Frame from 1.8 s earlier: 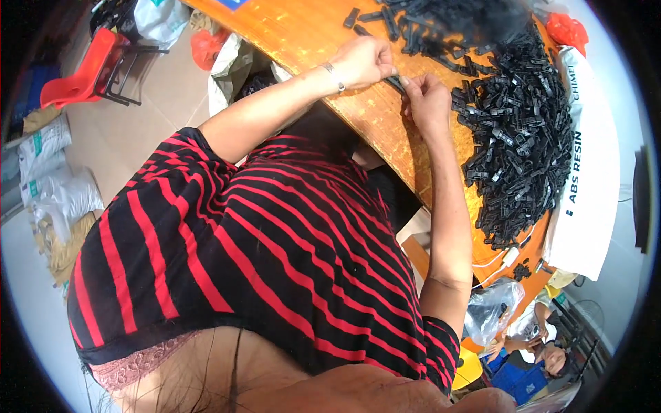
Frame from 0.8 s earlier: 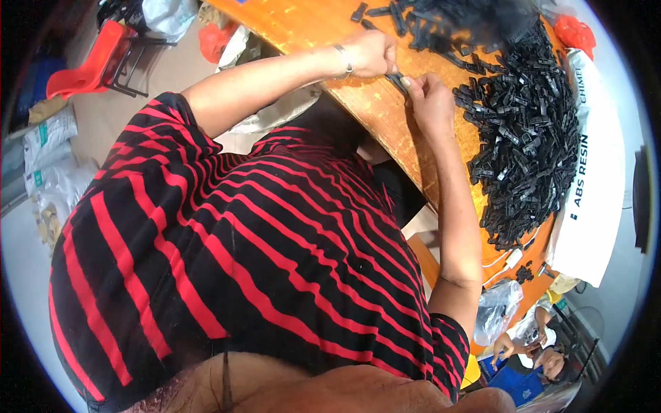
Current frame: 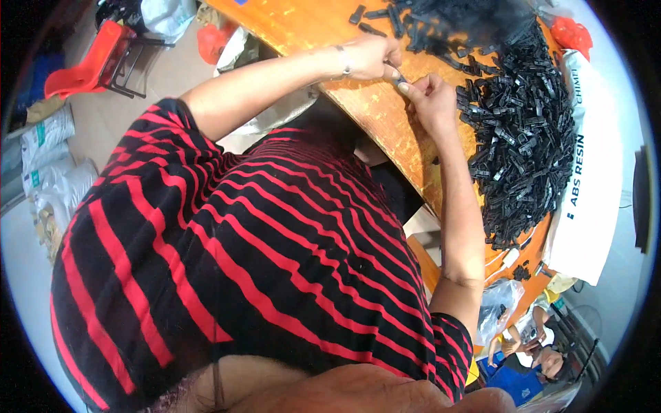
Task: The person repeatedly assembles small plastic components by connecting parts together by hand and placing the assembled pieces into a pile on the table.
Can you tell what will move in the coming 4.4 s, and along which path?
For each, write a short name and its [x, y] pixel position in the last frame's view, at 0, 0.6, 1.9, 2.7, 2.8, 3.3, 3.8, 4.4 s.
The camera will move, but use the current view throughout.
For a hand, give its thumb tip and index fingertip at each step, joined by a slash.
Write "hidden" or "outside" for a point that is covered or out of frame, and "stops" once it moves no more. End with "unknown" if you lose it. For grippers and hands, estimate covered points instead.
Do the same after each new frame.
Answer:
black plastic clip base: [400, 83] [276, 88] hidden hidden hidden hidden hidden hidden
black plastic clip lever: [401, 80] [276, 85] hidden hidden hidden hidden hidden hidden
black plastic clip base: hidden hidden [396, 85] [392, 87] [391, 88] [392, 93] [369, 88] [336, 73]
black plastic clip lever: hidden hidden [424, 74] [395, 85] [394, 85] [394, 89] [369, 84] [336, 68]
left hand: [395, 73]/[391, 62] [266, 89]/[271, 77] [422, 73]/[417, 70] [390, 73]/[378, 67] [389, 74]/[376, 68] [388, 76]/[379, 68] [373, 95]/[372, 92] [333, 79]/[331, 64]
right hand: [401, 84]/[415, 95] [391, 109]/[402, 110] [412, 73]/[420, 69] [399, 88]/[404, 96] [396, 89]/[403, 99] [399, 94]/[407, 101] [383, 98]/[389, 100] [356, 90]/[365, 77]

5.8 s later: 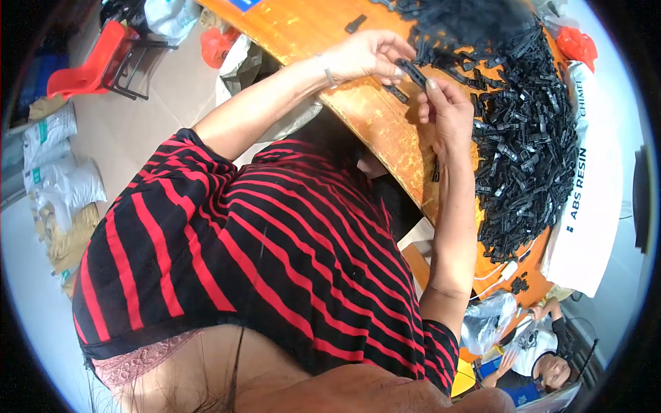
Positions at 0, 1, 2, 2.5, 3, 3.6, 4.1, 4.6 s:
black plastic clip lever: [414, 74] [400, 90] hidden hidden hidden hidden hidden hidden
black plastic clip base: hidden hidden [440, 147] [442, 107] [429, 115] [404, 97] [408, 102] [407, 105]
black plastic clip lever: hidden hidden hidden [423, 59] [404, 56] [412, 72] [411, 98] [409, 102]
left hand: [405, 70]/[412, 56] [391, 79]/[384, 76] [300, 63]/[298, 54] [419, 66]/[422, 52] [394, 64]/[397, 54] [395, 70]/[399, 64] [404, 85]/[398, 83] [403, 93]/[393, 85]
right hand: [427, 80]/[422, 80] [404, 93]/[417, 103] [439, 151]/[443, 146] [432, 107]/[446, 113] [438, 119]/[435, 108] [420, 79]/[431, 71] [422, 98]/[422, 106] [415, 100]/[421, 110]

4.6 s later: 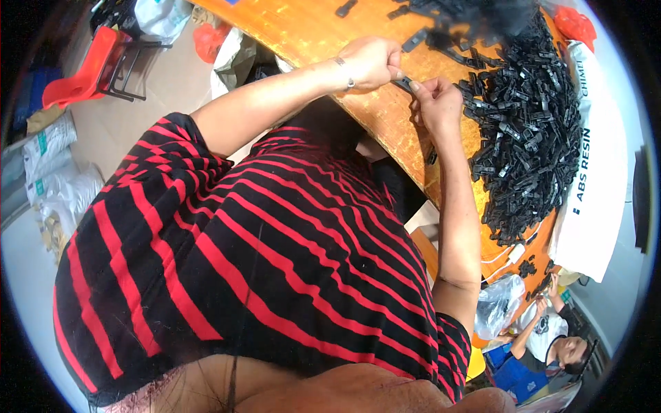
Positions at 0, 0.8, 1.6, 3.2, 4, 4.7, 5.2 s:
black plastic clip base: [404, 86] [379, 83] hidden hidden hidden hidden hidden
black plastic clip lever: [406, 83] [381, 78] hidden hidden hidden hidden hidden
black plastic clip base: [432, 155] [432, 155] [411, 85] [412, 99] hidden hidden hidden
black plastic clip lever: hidden hidden [422, 33] [415, 96] hidden hidden hidden
black plastic clip base: hidden hidden hidden hidden [465, 98] [423, 76] [421, 86]
black plastic clip lever: hidden hidden hidden hidden hidden [428, 36] [435, 79]
left hand: [399, 74]/[388, 67] [373, 77]/[366, 76] [417, 43]/[417, 29] [411, 79]/[404, 72] [322, 42]/[322, 33] [426, 38]/[421, 30] [438, 63]/[434, 53]
right hand: [412, 81]/[419, 91] [437, 105]/[442, 110] [412, 92]/[415, 84] [417, 99]/[427, 109] [467, 106]/[472, 103] [424, 79]/[429, 75] [440, 85]/[429, 91]

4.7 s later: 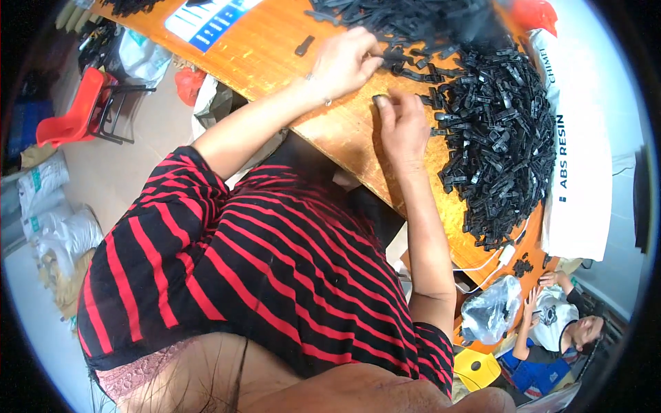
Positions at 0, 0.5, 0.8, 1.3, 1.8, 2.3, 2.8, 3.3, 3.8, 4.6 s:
black plastic clip base: [381, 99] [380, 109] [380, 109] [380, 109] [380, 111] [365, 127] hidden hidden hidden hidden
black plastic clip lever: [380, 60] [391, 100] [395, 107] [389, 105] [384, 108] [367, 121] hidden hidden hidden hidden
black plastic clip base: hidden hidden hidden hidden hidden hidden [413, 108] [377, 104] [370, 107] [370, 115]
left hand: [379, 62]/[373, 55] [391, 84]/[388, 75] [397, 97]/[387, 95] [391, 96]/[382, 89] [385, 95]/[373, 88] [362, 119]/[361, 117] [260, 77]/[262, 70] [389, 54]/[382, 47] [399, 58]/[392, 50] [404, 76]/[399, 67]
right hand: [382, 102]/[387, 97] [397, 105]/[388, 112] [401, 108]/[399, 117] [392, 109]/[394, 119] [386, 112]/[396, 123] [372, 127]/[383, 133] [425, 113]/[420, 102] [381, 113]/[390, 110] [373, 117]/[383, 113] [392, 91]/[410, 78]

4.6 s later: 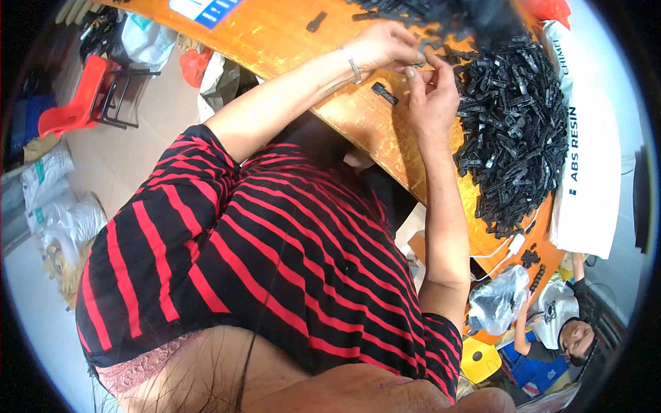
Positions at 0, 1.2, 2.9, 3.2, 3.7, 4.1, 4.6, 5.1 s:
black plastic clip lever: [417, 64] [393, 94] hidden hidden hidden hidden hidden hidden
black plastic clip base: hidden hidden [388, 91] [392, 99] [393, 102] [394, 104] [396, 103] [382, 108]
black plastic clip lever: hidden hidden [420, 89] [411, 94] [400, 99] [398, 101] [398, 100] [382, 104]
left hand: [421, 56]/[416, 47] [385, 86]/[374, 82] [385, 82]/[393, 71] [381, 96]/[387, 80] [399, 86]/[396, 82] [395, 86]/[390, 81] [393, 87]/[385, 80] [386, 110]/[382, 102]
right hand: [409, 70]/[427, 59] [398, 97]/[403, 103] [431, 99]/[428, 106] [426, 104]/[423, 108] [408, 103]/[409, 110] [403, 105]/[407, 114] [401, 105]/[409, 114] [393, 115]/[403, 122]

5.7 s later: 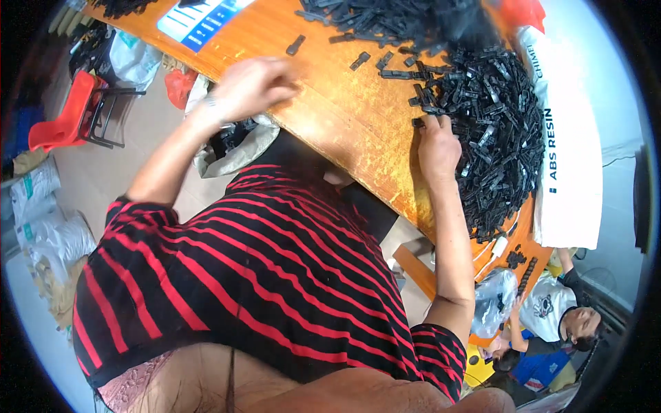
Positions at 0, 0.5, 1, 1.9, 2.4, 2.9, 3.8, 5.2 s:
black plastic clip base: [419, 123] [368, 112] [375, 120] [375, 119] [371, 127] [330, 127] hidden hidden
black plastic clip lever: hidden [407, 76] [391, 110] [377, 116] [373, 123] [331, 124] hidden hidden
black plastic clip base: hidden hidden hidden hidden hidden hidden [350, 70] [349, 87]
black plastic clip lever: hidden hidden hidden hidden hidden hidden [316, 16] [359, 80]
left hand: [287, 95]/[291, 80] [395, 74]/[396, 69] [386, 98]/[384, 95] [374, 104]/[366, 98] [367, 116]/[362, 106] [325, 122]/[331, 121] [312, 17]/[309, 12] [354, 69]/[350, 66]
right hand: [431, 130]/[427, 122] [373, 116]/[385, 112] [396, 108]/[398, 120] [381, 116]/[394, 125] [373, 122]/[383, 133] [331, 124]/[339, 135] [354, 75]/[361, 74] [367, 84]/[366, 88]

